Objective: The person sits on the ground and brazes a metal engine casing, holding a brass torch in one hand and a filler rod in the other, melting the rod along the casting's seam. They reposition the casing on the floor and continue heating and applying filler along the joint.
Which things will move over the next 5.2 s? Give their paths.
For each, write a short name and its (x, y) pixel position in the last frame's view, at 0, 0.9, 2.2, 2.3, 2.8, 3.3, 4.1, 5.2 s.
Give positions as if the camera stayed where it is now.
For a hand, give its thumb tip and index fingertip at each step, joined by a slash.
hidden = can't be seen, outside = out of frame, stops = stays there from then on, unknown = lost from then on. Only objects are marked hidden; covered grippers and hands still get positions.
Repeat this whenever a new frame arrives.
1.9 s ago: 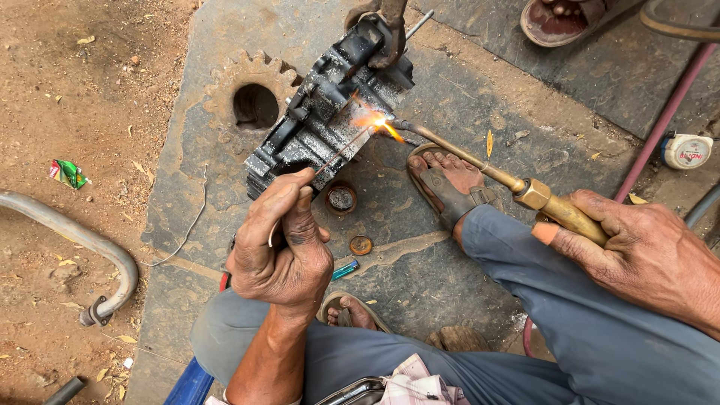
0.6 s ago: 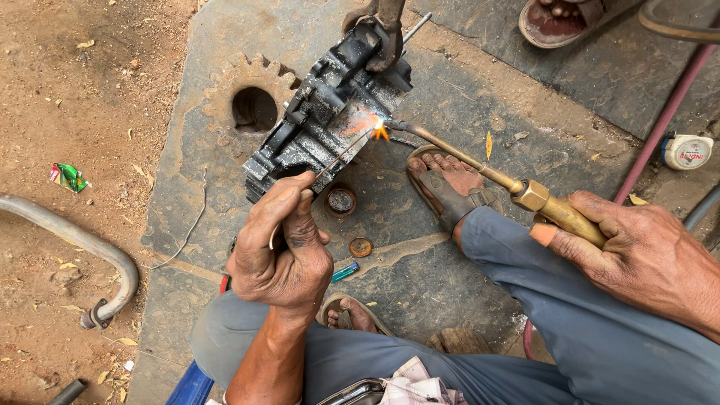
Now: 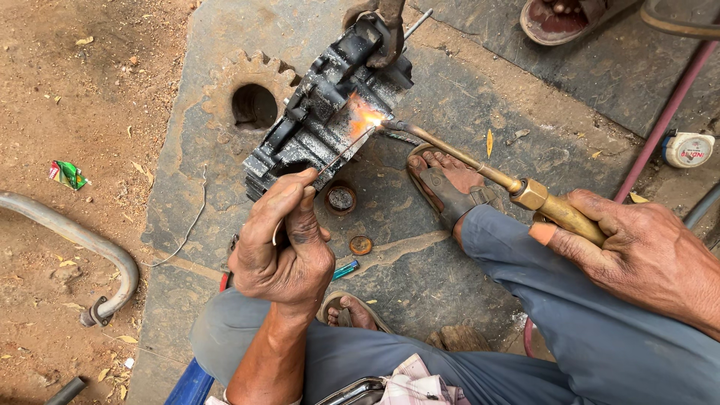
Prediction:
right hand: (541, 241)/(560, 225) (543, 239)/(556, 220) (532, 231)/(542, 219) (532, 234)/(543, 224) (545, 239)/(564, 225) (541, 238)/(558, 217) (541, 238)/(556, 216) (541, 240)/(559, 225)

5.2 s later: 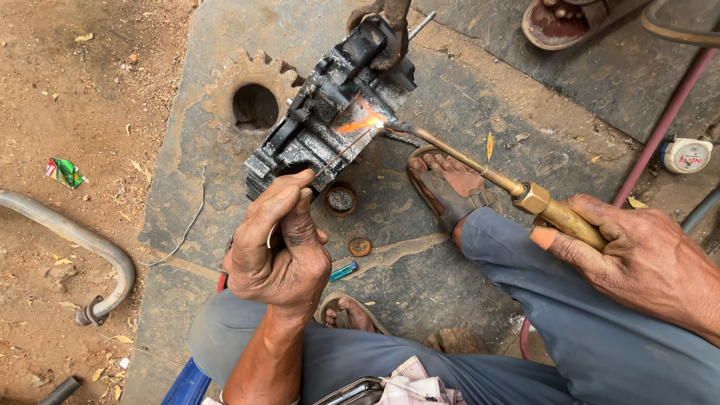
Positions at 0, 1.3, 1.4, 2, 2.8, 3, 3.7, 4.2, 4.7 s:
right hand: (540, 245)/(558, 230) (541, 242)/(555, 224) (542, 243)/(555, 224) (541, 242)/(556, 226) (537, 243)/(555, 225) (538, 243)/(556, 225) (542, 239)/(560, 217) stops

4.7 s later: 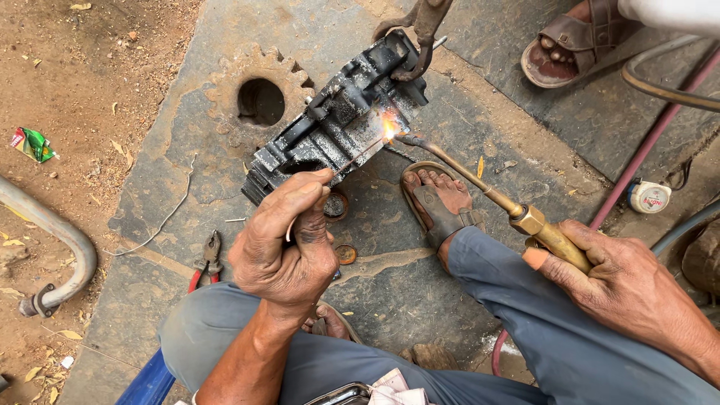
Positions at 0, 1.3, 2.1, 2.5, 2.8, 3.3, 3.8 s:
brass gas torch: (528, 220) (541, 216) (576, 232) (714, 298) (697, 318) (613, 234) (629, 235)
thin filler rod: (339, 172) (338, 174) (296, 197) (115, 374) (239, 391) (292, 272) (339, 229)
left hand: (323, 192)/(307, 188) (328, 191)/(315, 187) (291, 210)/(268, 210) (85, 400)/(74, 395) (226, 398)/(209, 390) (281, 288)/(253, 289) (328, 259)/(302, 266)
right hand: (532, 262)/(545, 246) (544, 260)/(564, 255) (566, 277)/(572, 254) (706, 376)/(719, 331) (680, 400)/(702, 341) (619, 304)/(642, 271) (624, 292)/(635, 275)

